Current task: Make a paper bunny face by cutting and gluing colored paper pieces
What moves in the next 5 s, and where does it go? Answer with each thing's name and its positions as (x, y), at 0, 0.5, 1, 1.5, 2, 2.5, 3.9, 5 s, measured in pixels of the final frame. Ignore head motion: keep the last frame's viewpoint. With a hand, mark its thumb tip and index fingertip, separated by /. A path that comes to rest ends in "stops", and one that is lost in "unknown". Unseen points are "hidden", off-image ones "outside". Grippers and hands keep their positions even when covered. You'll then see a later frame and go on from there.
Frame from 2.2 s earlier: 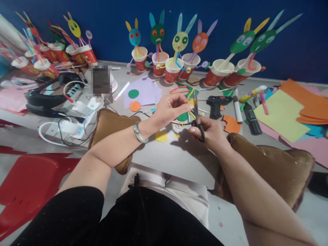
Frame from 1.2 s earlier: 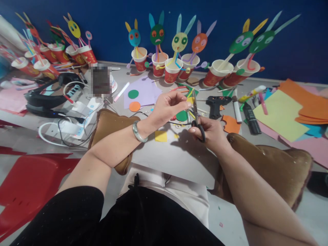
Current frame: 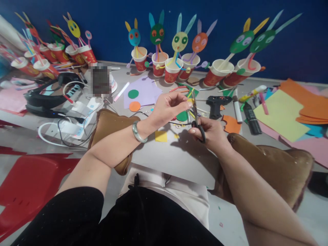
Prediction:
left hand: (200, 103)/(186, 105) (198, 101)/(184, 104) (197, 91)/(185, 105) (200, 105)/(185, 106) (199, 105)/(183, 106) (198, 103)/(183, 104) (199, 103)/(183, 107) (196, 100)/(182, 104)

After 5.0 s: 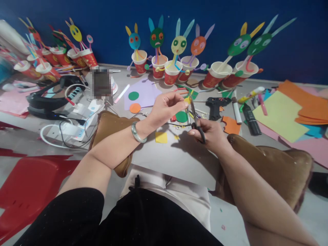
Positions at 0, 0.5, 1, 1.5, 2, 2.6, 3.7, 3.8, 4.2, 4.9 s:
small yellow paper piece: (187, 100) (187, 101) (187, 102) (186, 102) (186, 102) (186, 100) (189, 107) stops
left hand: (196, 102)/(182, 106) (196, 102)/(183, 107) (197, 106)/(184, 109) (197, 104)/(182, 108) (195, 103)/(182, 107) (196, 102)/(183, 107) (201, 110)/(183, 113) stops

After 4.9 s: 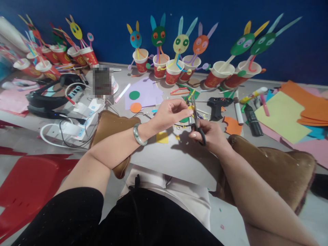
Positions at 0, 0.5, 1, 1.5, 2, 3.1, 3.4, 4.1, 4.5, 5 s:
black-handled scissors: (196, 120) (196, 120) (196, 120) (195, 120) (195, 120) (228, 106) (224, 107) (224, 106) stops
small yellow paper piece: (191, 108) (190, 107) (190, 107) (189, 106) (188, 106) (181, 128) hidden hidden hidden hidden
left hand: (204, 113)/(184, 114) (203, 112)/(185, 113) (200, 109)/(184, 112) (198, 108)/(184, 110) (192, 106)/(183, 109) (176, 131)/(175, 133) (175, 136)/(172, 135) (187, 120)/(184, 122) (188, 117)/(184, 116) (175, 131)/(174, 133)
right hand: (182, 133)/(197, 134) (183, 133)/(198, 134) (182, 133)/(198, 133) (183, 133)/(198, 134) (183, 134)/(199, 134) (213, 109)/(212, 120) (211, 110)/(210, 120) (207, 106)/(210, 118) (204, 104)/(212, 117) (200, 105)/(211, 117)

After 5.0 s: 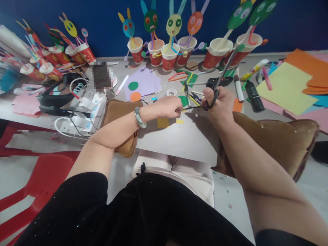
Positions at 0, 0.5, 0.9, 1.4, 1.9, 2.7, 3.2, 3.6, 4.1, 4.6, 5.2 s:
black-handled scissors: (219, 82) (217, 82) (214, 84) (215, 84) (213, 86) (222, 88) (213, 89) (206, 93) (206, 94) (213, 91) (218, 89)
yellow paper square: (163, 122) (163, 122) (162, 125) (162, 125) (168, 123) (194, 101) (192, 96) (188, 101) (188, 103) (189, 95) (188, 95)
left hand: (176, 115)/(175, 117) (170, 111)/(178, 109) (162, 118)/(162, 121) (157, 117)/(159, 122) (166, 118)/(169, 118) (192, 101)/(188, 100) (191, 96)/(185, 95) (191, 105)/(187, 104) (190, 106)/(183, 109) (189, 96)/(189, 102) (190, 96)/(188, 101)
right hand: (198, 85)/(209, 97) (196, 89)/(208, 100) (194, 91)/(206, 101) (193, 91)/(207, 101) (191, 94)/(203, 101) (192, 98)/(207, 96) (188, 99)/(200, 102) (186, 107)/(197, 105) (185, 108)/(197, 105) (190, 102)/(198, 102) (190, 98)/(199, 98)

